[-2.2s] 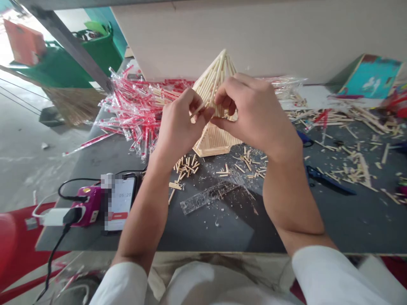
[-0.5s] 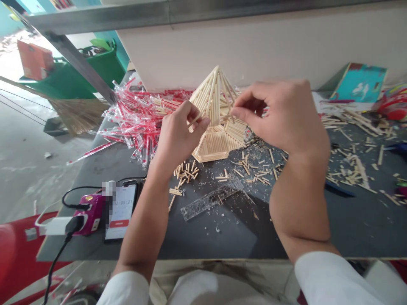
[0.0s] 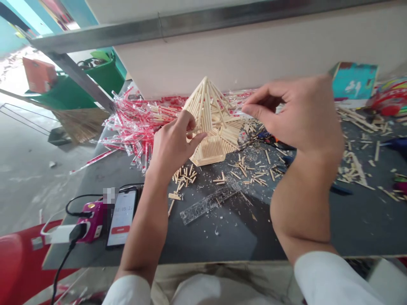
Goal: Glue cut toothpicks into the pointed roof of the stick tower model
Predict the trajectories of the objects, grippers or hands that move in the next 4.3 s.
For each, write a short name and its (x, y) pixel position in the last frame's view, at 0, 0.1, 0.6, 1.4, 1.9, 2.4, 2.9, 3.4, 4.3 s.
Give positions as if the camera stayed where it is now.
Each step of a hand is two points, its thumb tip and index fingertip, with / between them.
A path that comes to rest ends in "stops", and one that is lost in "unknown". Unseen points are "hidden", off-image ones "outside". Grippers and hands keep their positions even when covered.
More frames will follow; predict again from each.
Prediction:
left hand: (203, 136)/(195, 129) (204, 135)/(194, 130) (200, 135)/(192, 130) (197, 136)/(191, 133) (198, 136)/(190, 133) (198, 136)/(191, 133) (198, 137)/(192, 135) (199, 134)/(193, 136) (189, 138)/(200, 140)
right hand: (244, 110)/(245, 110) (245, 111)/(247, 111) (212, 130)/(209, 131) (216, 128)/(208, 134) (216, 133)/(210, 134) (215, 137)/(210, 137) (214, 136)/(212, 134) (208, 129)/(209, 133) (203, 150)/(205, 154)

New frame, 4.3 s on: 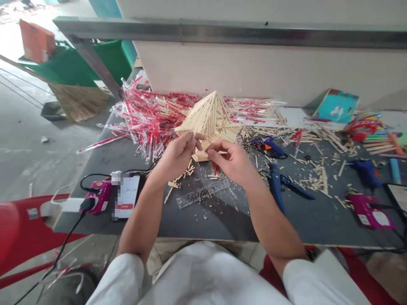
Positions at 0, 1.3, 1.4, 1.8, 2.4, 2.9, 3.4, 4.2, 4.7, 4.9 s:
left hand: (197, 139)/(204, 142) (207, 145)/(211, 151) (207, 143)/(210, 151) (208, 141)/(208, 149) (209, 138)/(209, 148) (207, 137)/(207, 147) (204, 137)/(204, 146) (201, 145)/(204, 150) (217, 189)/(213, 186) (213, 187)/(209, 185)
right hand: (207, 151)/(207, 153) (221, 115)/(221, 113) (221, 117)/(220, 115) (220, 123)/(218, 123) (220, 125)/(219, 122) (220, 126)/(218, 122) (246, 134)/(246, 129) (254, 209)/(253, 206) (225, 193)/(225, 181) (217, 187)/(218, 186)

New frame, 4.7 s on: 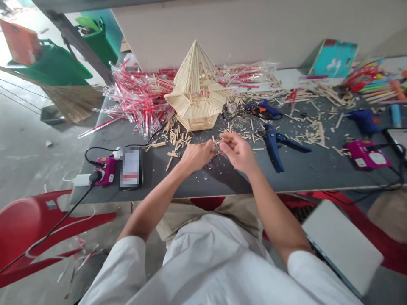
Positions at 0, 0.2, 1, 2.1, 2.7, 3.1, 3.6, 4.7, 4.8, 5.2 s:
blue-handled cutters: (277, 142) (277, 142) (277, 142) (277, 142) (277, 142) (276, 143) (265, 145) (220, 154) stops
left hand: (213, 149)/(211, 150) (210, 149)/(207, 150) (211, 152)/(210, 153) (210, 148)/(208, 152) stops
right hand: (220, 147)/(220, 139) (212, 144)/(214, 146) (212, 148)/(217, 150) (213, 146)/(217, 148) (279, 136)/(275, 137) (269, 153)/(289, 138) (266, 153)/(265, 158) (225, 163)/(222, 166) stops

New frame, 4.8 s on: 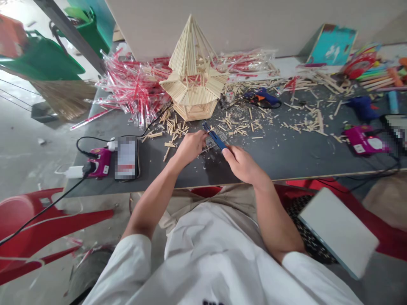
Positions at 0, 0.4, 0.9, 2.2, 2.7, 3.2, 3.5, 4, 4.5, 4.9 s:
blue-handled cutters: (218, 141) (218, 141) (221, 145) (220, 142) (224, 142) (291, 128) (285, 132) (304, 140) stops
thin wooden stick: (207, 133) (207, 133) (207, 133) (208, 132) (210, 133) (210, 133) (210, 135) (208, 143) (210, 137) (211, 100)
left hand: (205, 136)/(206, 143) (205, 136)/(205, 143) (205, 136)/(205, 144) (205, 136)/(205, 143) (207, 136)/(211, 138) (210, 137)/(210, 139) (212, 139)/(211, 141) (209, 142)/(211, 146) (213, 138)/(212, 142) (219, 99)/(217, 113)
right hand: (224, 149)/(221, 154) (224, 152)/(221, 152) (224, 153)/(222, 154) (222, 152)/(226, 158) (226, 155)/(229, 161) (283, 140)/(288, 145) (277, 141)/(293, 135) (252, 117)/(249, 116) (249, 117)/(248, 115) (225, 105)/(223, 100)

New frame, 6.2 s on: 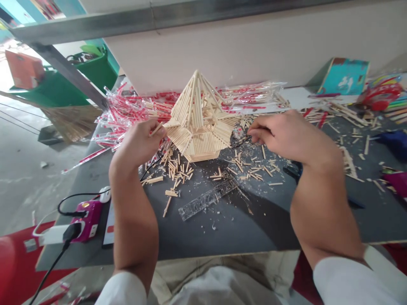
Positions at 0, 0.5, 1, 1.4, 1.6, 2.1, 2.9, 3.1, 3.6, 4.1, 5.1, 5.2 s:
blue hot glue gun with orange trigger: (281, 137) (281, 137) (271, 128) (269, 130) (274, 125) (285, 54) (261, 79) (259, 83) (258, 79) (248, 88) stops
thin wooden stick: (156, 129) (172, 133) (186, 144) (176, 132) (171, 125) (162, 122) (195, 125) (199, 126) (162, 125) (139, 125) (139, 119) (139, 119)
left hand: (166, 132)/(158, 140) (174, 136)/(173, 142) (185, 149)/(184, 152) (179, 139)/(179, 153) (180, 130)/(183, 141) (178, 124)/(184, 119) (209, 133)/(212, 123) (211, 132)/(212, 137) unknown
right hand: (252, 131)/(253, 139) (237, 128)/(230, 120) (267, 129)/(274, 126) (267, 135)/(277, 136) (273, 129)/(283, 132) (267, 88)/(285, 64) (252, 106)/(260, 87) (251, 107)/(260, 86) (254, 101)/(262, 81) (248, 105)/(252, 79) (252, 104)/(250, 79) (252, 104)/(251, 79)

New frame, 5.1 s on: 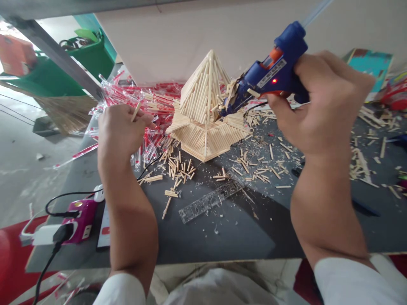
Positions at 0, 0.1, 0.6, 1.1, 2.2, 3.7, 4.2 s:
blue hot glue gun with orange trigger: (268, 75) (269, 74) (271, 71) (271, 72) (276, 71) hidden (316, 144)
thin wooden stick: (136, 111) (137, 111) (138, 112) (140, 113) (142, 112) (171, 113) (190, 114)
left hand: (153, 117)/(150, 123) (153, 118)/(150, 123) (154, 119)/(150, 122) (156, 119)/(150, 122) (159, 122)/(153, 124) (195, 128)/(193, 125) (214, 135)/(212, 116)
right hand: (271, 97)/(272, 65) (271, 96)/(273, 65) (274, 95)/(276, 63) (274, 95)/(275, 68) (273, 91)/(287, 46) unknown

